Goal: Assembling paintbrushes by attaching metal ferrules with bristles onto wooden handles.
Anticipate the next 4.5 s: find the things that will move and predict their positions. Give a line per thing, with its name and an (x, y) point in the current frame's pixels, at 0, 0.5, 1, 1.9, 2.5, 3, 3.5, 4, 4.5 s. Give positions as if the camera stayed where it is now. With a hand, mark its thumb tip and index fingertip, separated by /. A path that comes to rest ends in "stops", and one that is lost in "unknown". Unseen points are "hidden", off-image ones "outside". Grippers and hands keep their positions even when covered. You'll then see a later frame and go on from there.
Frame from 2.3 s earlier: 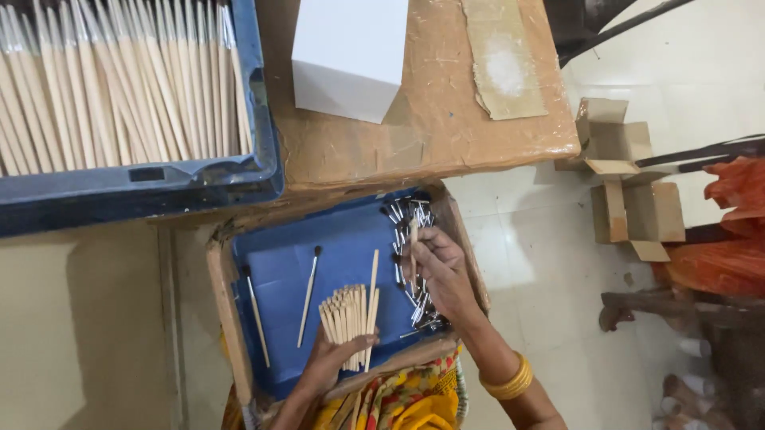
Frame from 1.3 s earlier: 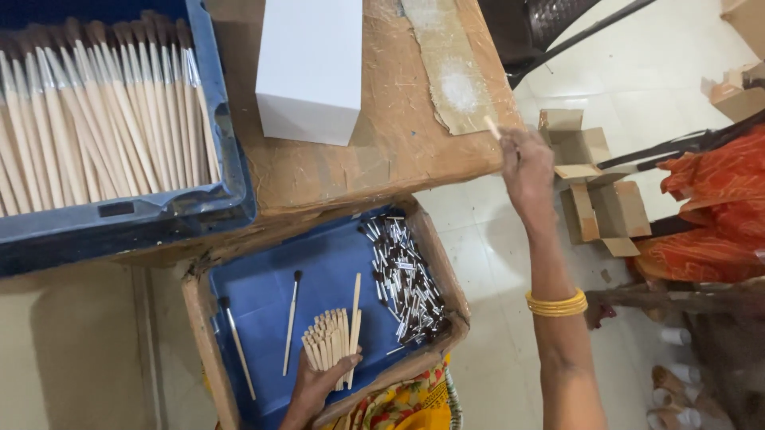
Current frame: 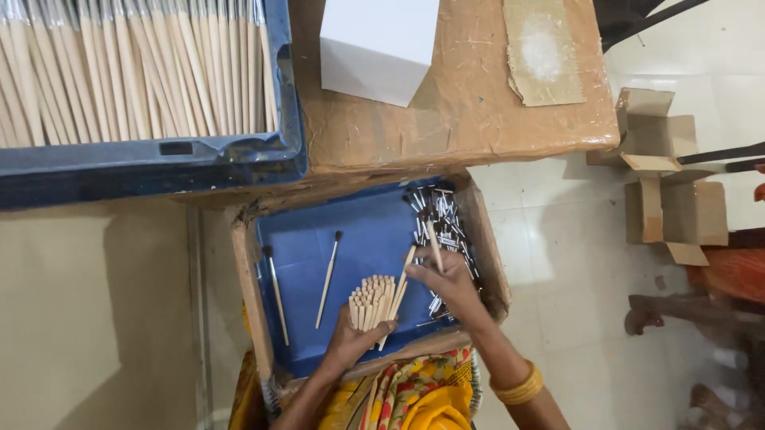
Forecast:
bundle of wooden handles: (373, 305) (364, 303) (365, 307) (365, 316) (335, 315) (341, 312) (342, 309) (342, 307) (336, 302)
second bundle of wooden handles: hidden hidden hidden hidden (430, 272) (486, 86) (483, 95) stops
single wooden handle: (434, 246) (395, 328) hidden hidden hidden hidden hidden hidden hidden
left hand: (391, 325)/(389, 309) (382, 319)/(381, 298) (384, 326)/(381, 304) (378, 328)/(375, 308) (360, 316)/(359, 308) (358, 317)/(359, 309) (361, 316)/(362, 308) (362, 312)/(361, 304) (360, 310)/(358, 305)
right hand: (417, 265)/(415, 255) (394, 292)/(381, 288) (385, 298)/(378, 280) (375, 313)/(374, 307) (416, 268)/(412, 263) (438, 123)/(480, 51) (477, 104)/(490, 60) (419, 221)/(420, 206) (408, 227)/(407, 218)

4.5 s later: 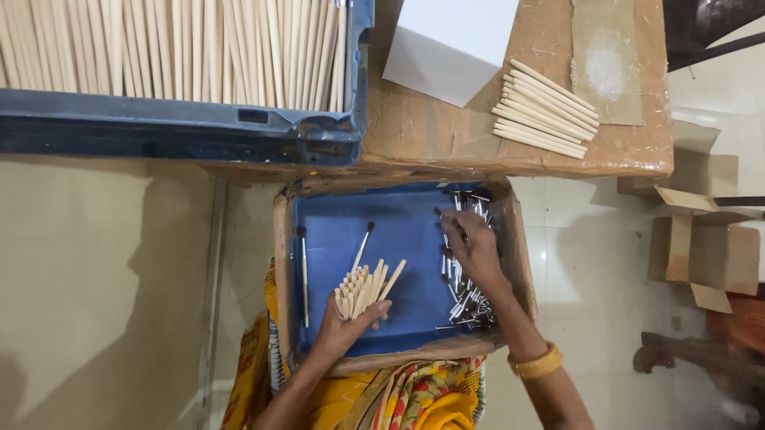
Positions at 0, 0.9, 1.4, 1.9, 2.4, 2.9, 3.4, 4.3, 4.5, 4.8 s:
bundle of wooden handles: (362, 293) (388, 325) (343, 295) (356, 293) (362, 305) (350, 291) (353, 289) (351, 296) (343, 292) (344, 296)
paintbrush with wooden handle: (392, 281) (399, 290) (368, 264) (368, 264) (368, 264) hidden hidden hidden hidden hidden
paintbrush with wooden handle: hidden hidden hidden (386, 298) (390, 276) hidden hidden hidden hidden hidden
paintbrush with wooden handle: hidden hidden hidden hidden hidden (378, 281) (387, 292) (391, 333) stops
left hand: (385, 304)/(383, 299) (385, 325)/(383, 301) (359, 307)/(356, 299) (379, 297)/(387, 290) (366, 310)/(365, 294) (377, 296)/(374, 293) (382, 291)/(387, 285) (352, 313)/(351, 291) (357, 300)/(352, 283) (371, 299)/(377, 290)
right hand: (443, 229)/(443, 219) (414, 266)/(414, 272) (456, 202)/(460, 187) (425, 256)/(419, 256) (418, 236)/(423, 230) (447, 213)/(451, 197) (427, 244)/(420, 249) (451, 212)/(452, 204) (443, 212)/(446, 206) (413, 258)/(409, 258)

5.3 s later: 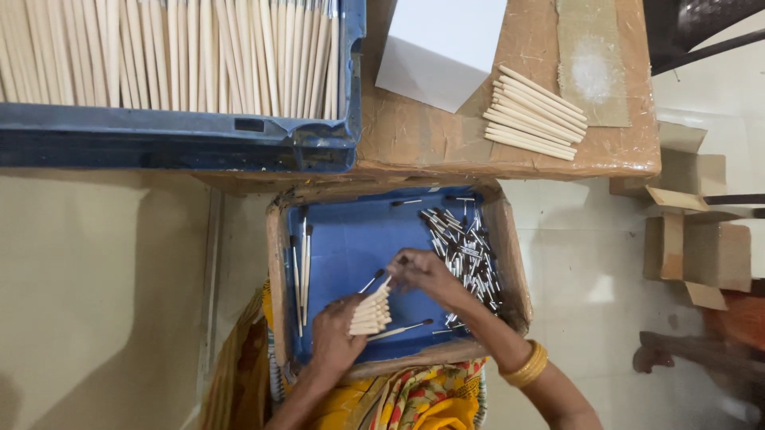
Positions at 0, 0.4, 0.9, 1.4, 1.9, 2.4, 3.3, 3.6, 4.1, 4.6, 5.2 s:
bundle of wooden handles: (371, 314) (334, 300) (341, 300) (345, 309) (341, 299) (355, 297) (358, 307) (332, 307) (357, 298) (354, 296) (338, 308)
left hand: (368, 316)/(371, 297) (354, 306)/(355, 300) (369, 300)/(373, 294) (354, 316)/(355, 302) (368, 300)/(370, 287) (384, 297)/(389, 290) (370, 311)/(372, 294) (349, 316)/(348, 308) (375, 294)/(381, 290) (382, 300)/(383, 295) (350, 320)/(351, 313)
right hand: (395, 263)/(395, 265) (403, 224)/(399, 211) (406, 262)/(405, 261) (421, 239)/(425, 238) (435, 230)/(437, 224) (427, 249)/(423, 256) (395, 262)/(396, 264) (421, 218)/(421, 205) (410, 245)/(403, 248) (412, 259)/(409, 265) (436, 240)/(432, 219)

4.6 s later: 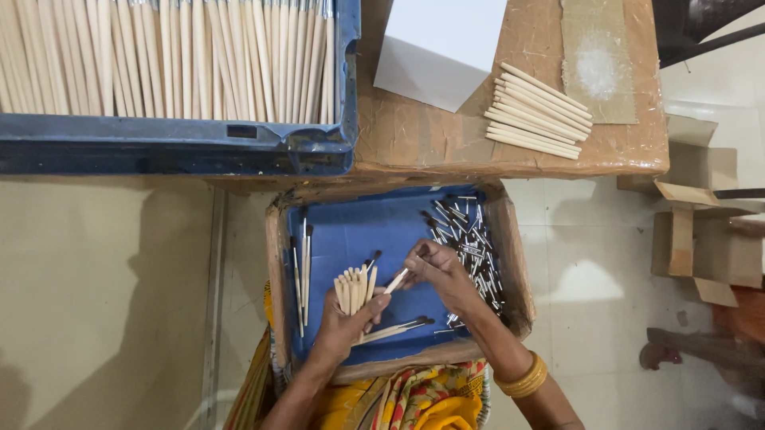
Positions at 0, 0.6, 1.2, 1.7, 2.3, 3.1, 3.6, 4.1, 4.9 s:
bundle of wooden handles: (355, 295) (340, 307) (358, 300) (340, 312) (356, 302) (358, 306) hidden hidden (379, 309)
left hand: (383, 299)/(384, 293) (352, 318)/(352, 311) (381, 304)/(385, 296) (353, 318)/(355, 306) (381, 300)/(386, 293) (369, 352)/(368, 335) unknown
right hand: (412, 257)/(410, 263) (437, 237)/(433, 217) (406, 269)/(406, 274) (441, 247)/(438, 225) (417, 256)/(416, 260) (449, 253)/(456, 232) (477, 276)/(469, 274) (452, 278)/(451, 271) (414, 254)/(415, 249)

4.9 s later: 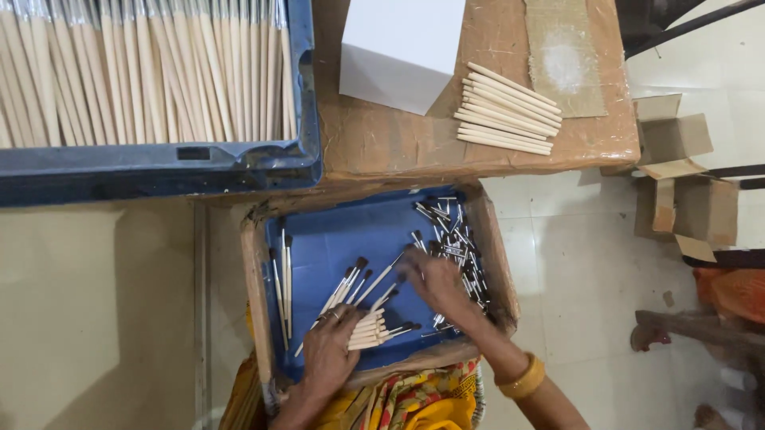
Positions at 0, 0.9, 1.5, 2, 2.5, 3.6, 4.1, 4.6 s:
bundle of wooden handles: (366, 330) (345, 314) (344, 326) (344, 316) (373, 334) (366, 316) (327, 322) (345, 309)
left hand: (356, 340)/(367, 311) (370, 310)/(377, 301) (348, 333)/(347, 314) (366, 313)/(375, 305) (368, 331)/(375, 313) (379, 321)/(381, 310) (340, 329)/(344, 318) (369, 309)/(376, 300)
right hand: (401, 273)/(403, 267) (409, 270)/(406, 270) (403, 258)/(409, 254) (409, 263)/(404, 266) (396, 287)/(396, 294) (399, 285)/(399, 290) (430, 225)/(428, 213) (411, 272)/(410, 266)

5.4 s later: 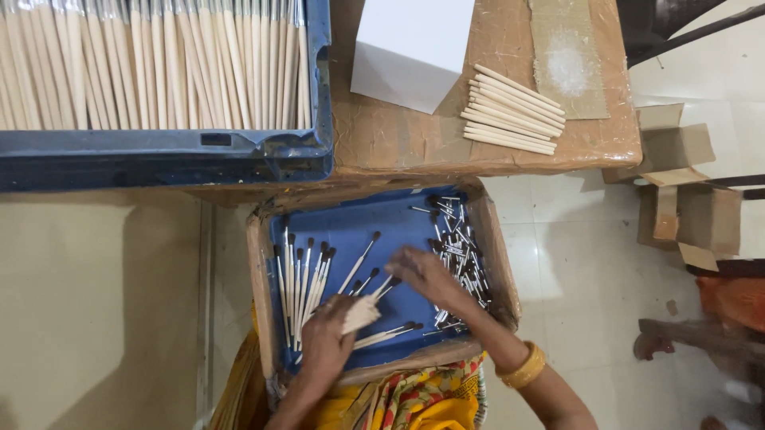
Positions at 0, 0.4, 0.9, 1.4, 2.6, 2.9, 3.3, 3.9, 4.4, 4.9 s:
bundle of wooden handles: (360, 314) (330, 307) (348, 302) (325, 318) (343, 303) (348, 303) (352, 296) (338, 313) (347, 310) (349, 304)
left hand: (352, 319)/(360, 301) (343, 308)/(350, 306) (370, 299)/(376, 295) (337, 320)/(340, 309) (368, 299)/(369, 286) (370, 295)/(377, 289) (377, 305)/(380, 297) (348, 317)/(355, 310) (373, 307)/(379, 297) (352, 312)/(355, 289)
right hand: (395, 263)/(398, 260) (405, 227)/(407, 215) (395, 265)/(394, 271) (446, 223)/(443, 211) (430, 223)/(431, 210) (409, 250)/(404, 252) (404, 265)/(405, 270) (421, 231)/(422, 220) (400, 265)/(401, 267) (380, 301)/(381, 294)

